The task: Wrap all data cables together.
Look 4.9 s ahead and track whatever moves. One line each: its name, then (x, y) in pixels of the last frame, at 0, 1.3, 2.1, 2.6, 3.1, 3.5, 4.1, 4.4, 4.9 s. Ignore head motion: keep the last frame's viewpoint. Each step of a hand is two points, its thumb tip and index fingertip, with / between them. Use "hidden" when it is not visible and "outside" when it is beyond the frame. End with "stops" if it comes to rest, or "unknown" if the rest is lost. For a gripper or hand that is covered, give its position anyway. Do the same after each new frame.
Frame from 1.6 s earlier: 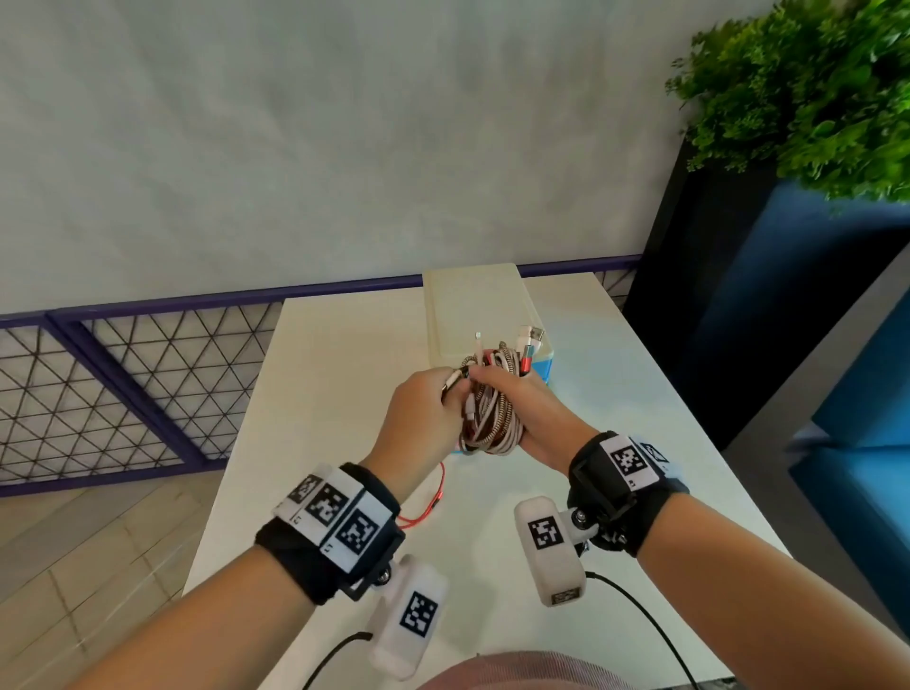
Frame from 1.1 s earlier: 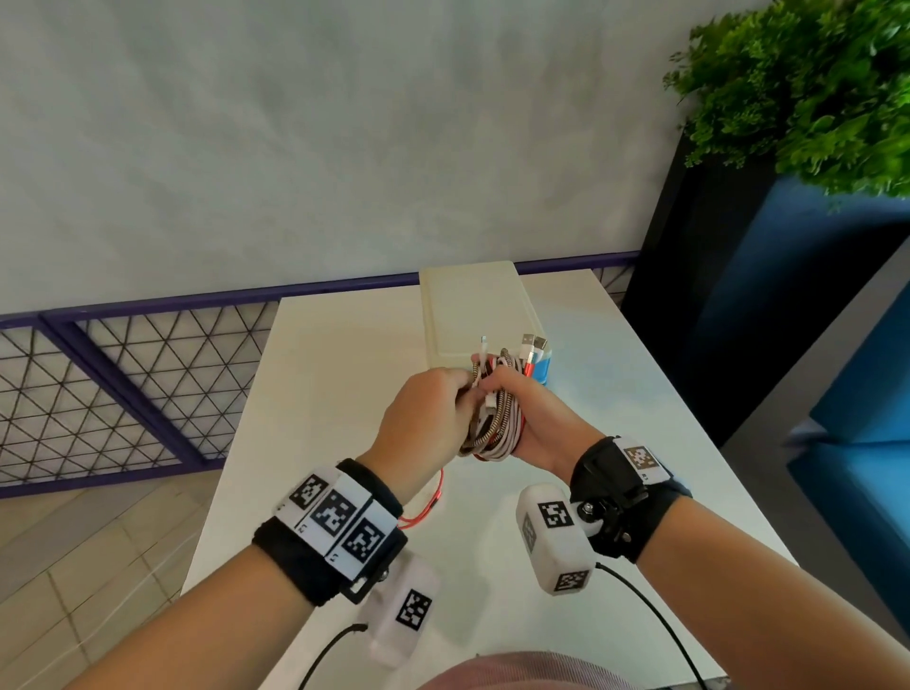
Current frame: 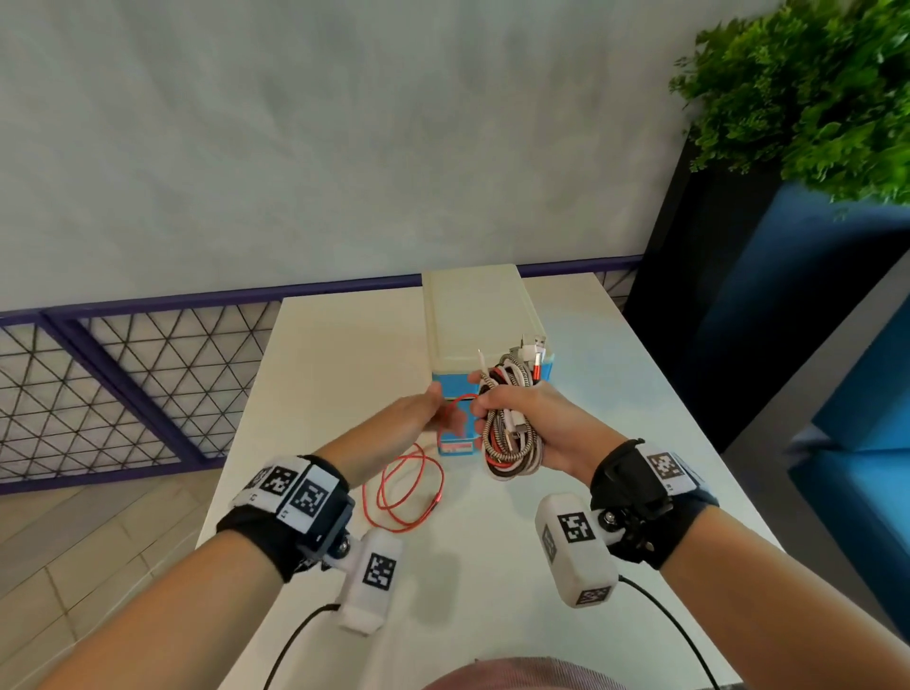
bundle of red, white and braided data cables: (509, 423) (509, 410) (515, 420) (497, 421) (496, 426) (495, 426) (509, 429) (499, 435) (545, 405)
left hand: (450, 378)/(464, 420) (496, 404)/(493, 430) (416, 404)/(420, 421) (457, 392)/(459, 407) (466, 390)/(470, 397) (464, 390)/(463, 400) (423, 412)/(429, 427) (439, 410)/(438, 429) (365, 429)/(366, 449)
right hand: (476, 409)/(469, 396) (481, 392)/(477, 400) (480, 415)/(472, 411) (462, 405)/(459, 391) (466, 401)/(455, 395) (451, 418)/(452, 398) (469, 423)/(469, 415) (470, 427)/(468, 415) (524, 393)/(525, 383)

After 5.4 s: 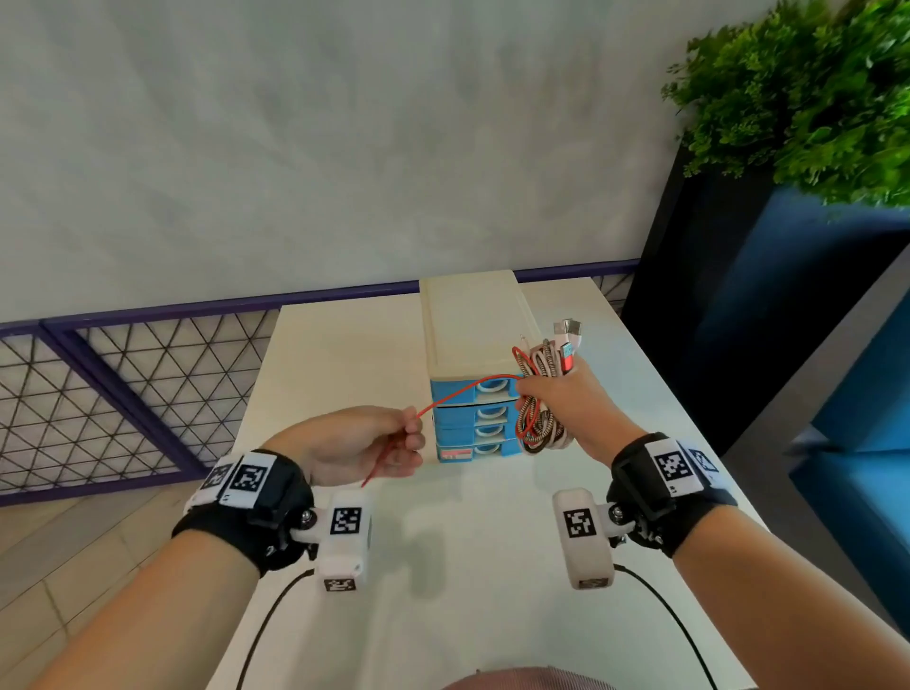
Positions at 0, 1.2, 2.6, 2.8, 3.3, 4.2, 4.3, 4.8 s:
bundle of red, white and braided data cables: (540, 398) (541, 414) (490, 448) (488, 452) (529, 430) (494, 474) (498, 472) (516, 451)
left hand: (415, 409)/(415, 424) (442, 516)/(423, 549) (479, 439)/(484, 447) (482, 432)/(483, 451) (462, 450)/(456, 482) (453, 431)/(445, 459) (444, 427)/(436, 466) (416, 436)/(421, 451)
right hand: (518, 384)/(519, 376) (520, 393)/(521, 389) (457, 425)/(457, 424) (470, 390)/(450, 428) (510, 413)/(511, 404) (461, 460)/(461, 443) (468, 461)/(467, 447) (493, 435)/(492, 420)

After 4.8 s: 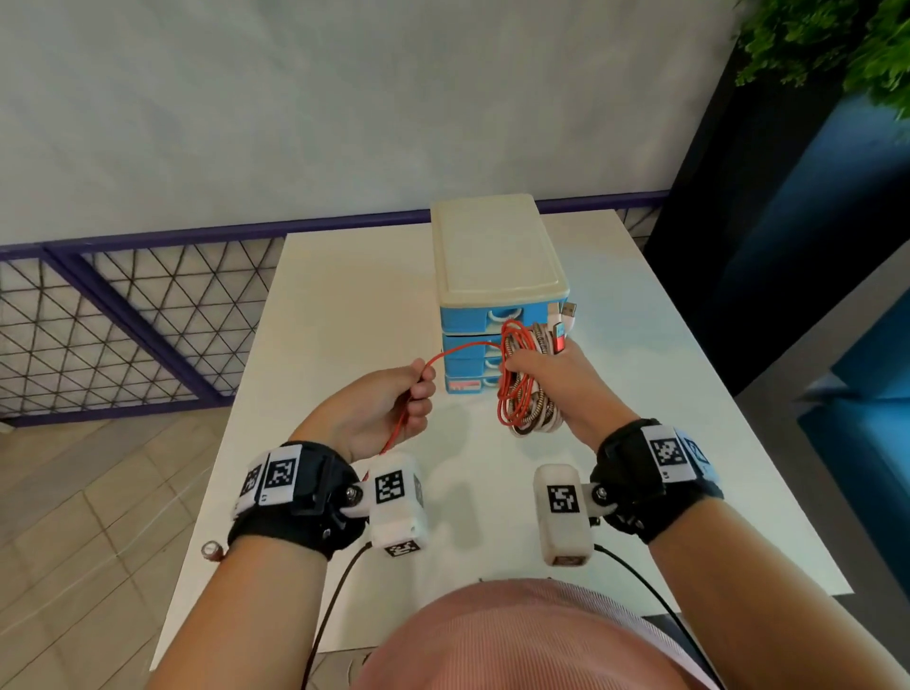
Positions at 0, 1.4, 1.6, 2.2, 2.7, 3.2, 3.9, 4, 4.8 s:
bundle of red, white and braided data cables: (528, 378) (530, 384) (561, 362) (508, 415) (521, 391) (492, 418) (497, 448) (495, 448) (502, 441)
left hand: (424, 361)/(430, 375) (471, 391)/(480, 394) (468, 425)/(470, 455) (478, 384)/(474, 392) (457, 368)/(471, 372) (471, 385)/(467, 391) (463, 419)/(502, 378) (470, 411)/(498, 386) (469, 447)/(477, 409)
right hand: (504, 363)/(504, 348) (512, 364)/(515, 351) (547, 341)/(549, 332) (478, 397)/(466, 390) (498, 373)/(495, 364) (455, 414)/(449, 393) (460, 444)/(458, 454) (462, 445)/(454, 457) (457, 460)/(456, 424)

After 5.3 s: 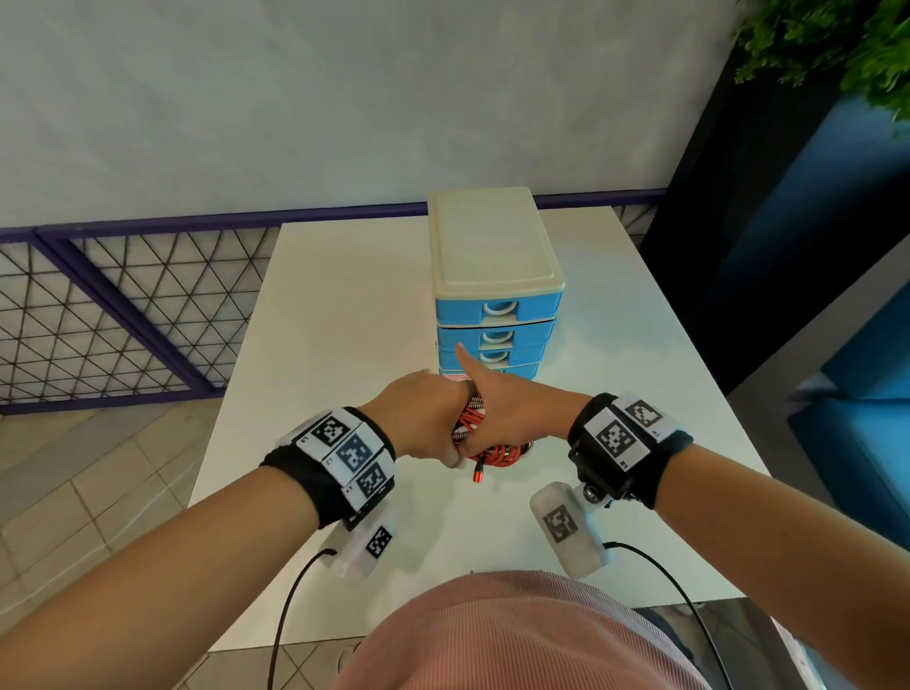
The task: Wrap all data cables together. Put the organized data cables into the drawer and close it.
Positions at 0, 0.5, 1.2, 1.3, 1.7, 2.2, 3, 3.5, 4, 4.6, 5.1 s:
bundle of red, white and braided data cables: (481, 427) (469, 405) (469, 398) (483, 394) (495, 335) (509, 336) (507, 314) (489, 325) (487, 324) (488, 332) (494, 330)
blue plastic drawer with white handle: (498, 309) (498, 309) (498, 309) (498, 309) (498, 309) (508, 315) (510, 360) stops
left hand: (461, 454)/(465, 409) (456, 437)/(452, 407) (482, 431)/(469, 416) (491, 380)/(483, 364) (452, 288)/(466, 292) (464, 309)/(467, 292) (487, 336)/(491, 258) (476, 302)/(479, 306) (472, 306)/(472, 311) (474, 309)/(474, 303) (490, 393)/(482, 277)
right hand: (459, 456)/(460, 343) (468, 440)/(457, 374) (474, 412)/(478, 386) (501, 396)/(500, 376) (510, 352)/(499, 315) (528, 370)/(529, 354) (549, 329)/(550, 323) (490, 356)/(529, 314) (483, 344)/(500, 318) (493, 344)/(492, 299) (500, 362)/(477, 322)

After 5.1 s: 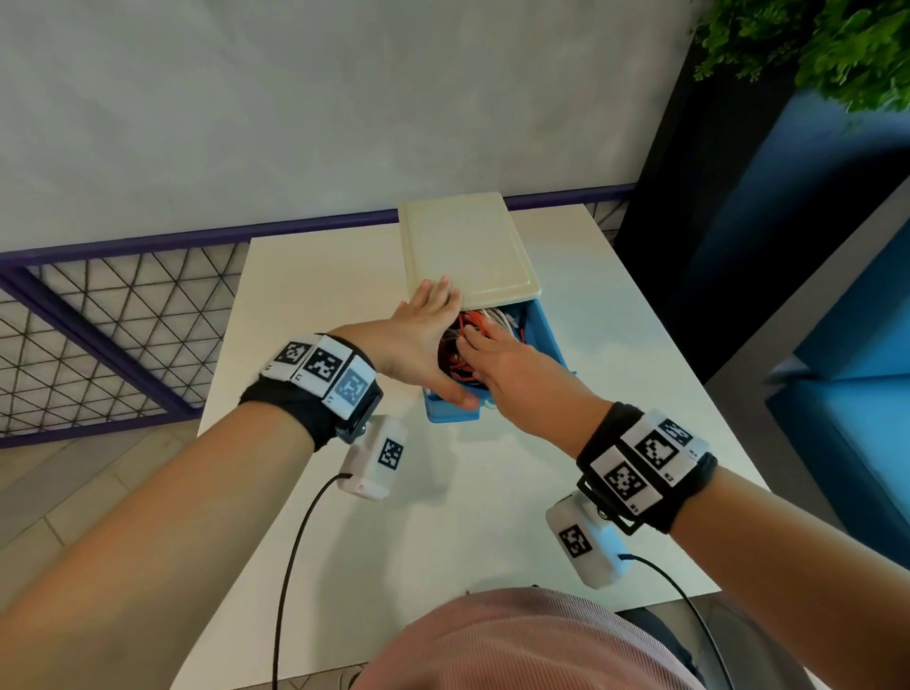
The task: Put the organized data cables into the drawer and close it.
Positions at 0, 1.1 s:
left hand: (472, 408)/(458, 288) (473, 406)/(465, 305)
right hand: (482, 374)/(456, 334) (481, 315)/(472, 317)

